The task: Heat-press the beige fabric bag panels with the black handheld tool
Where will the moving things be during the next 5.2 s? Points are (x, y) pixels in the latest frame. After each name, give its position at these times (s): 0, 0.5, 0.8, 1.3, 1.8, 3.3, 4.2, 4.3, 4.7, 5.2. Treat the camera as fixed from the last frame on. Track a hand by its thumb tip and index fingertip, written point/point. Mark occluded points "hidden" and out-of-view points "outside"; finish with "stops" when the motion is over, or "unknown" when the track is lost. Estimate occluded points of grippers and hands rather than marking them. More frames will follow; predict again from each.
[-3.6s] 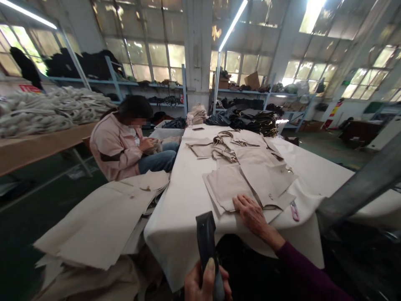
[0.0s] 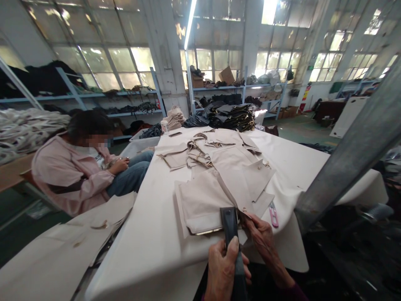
black handheld tool: (233, 245) (235, 240) (228, 233) (224, 240) (197, 271) outside outside outside (161, 299) (199, 288)
beige bag panel with zipper pocket and metal clasp: (221, 196) (219, 196) (218, 196) (216, 194) (205, 205) (191, 223) (189, 219) (189, 219) (191, 217) (188, 223)
left hand: (238, 233)/(244, 258) (237, 232)/(248, 259) (229, 223)/(238, 242) (227, 229)/(235, 247) (202, 267)/(213, 287) outside outside outside (162, 279)/(175, 291) (204, 286)/outside
right hand: (244, 216)/(239, 215) (244, 214)/(239, 214) (243, 215)/(239, 216) (241, 217)/(237, 217) (221, 225)/(215, 229) (188, 271)/(187, 288) unknown

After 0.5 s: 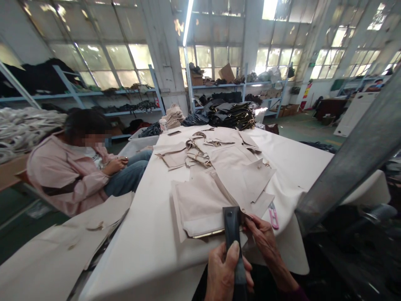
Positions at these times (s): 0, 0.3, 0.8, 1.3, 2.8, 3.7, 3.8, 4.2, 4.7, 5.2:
black handheld tool: (234, 244) (226, 237) (223, 244) (193, 278) outside outside outside outside (195, 296) (221, 299)
beige bag panel with zipper pocket and metal clasp: (218, 196) (217, 197) (215, 195) (203, 206) (188, 225) (187, 222) (186, 222) (189, 219) (186, 225) (182, 225)
left hand: (236, 236)/(247, 264) (228, 227)/(238, 246) (225, 233)/(234, 251) (198, 275)/(210, 296) outside outside outside (157, 287)/(171, 298) (201, 295)/outside (226, 290)/outside
right hand: (244, 216)/(239, 216) (243, 216)/(239, 217) (241, 219)/(237, 218) (220, 228)/(214, 232) (185, 276)/(184, 294) unknown

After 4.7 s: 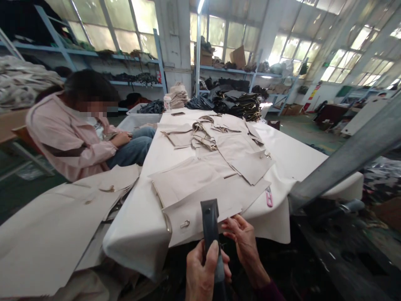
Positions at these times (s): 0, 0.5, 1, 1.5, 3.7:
black handheld tool: (212, 239) (230, 243) (230, 229) (223, 213) hidden
beige bag panel with zipper pocket and metal clasp: (197, 194) (195, 193) (197, 192) (197, 194) (190, 187)
left hand: (218, 237)/(225, 257) (236, 237)/(241, 257) (235, 216)/(239, 226) (225, 194)/(230, 209) (192, 190)/(192, 199)

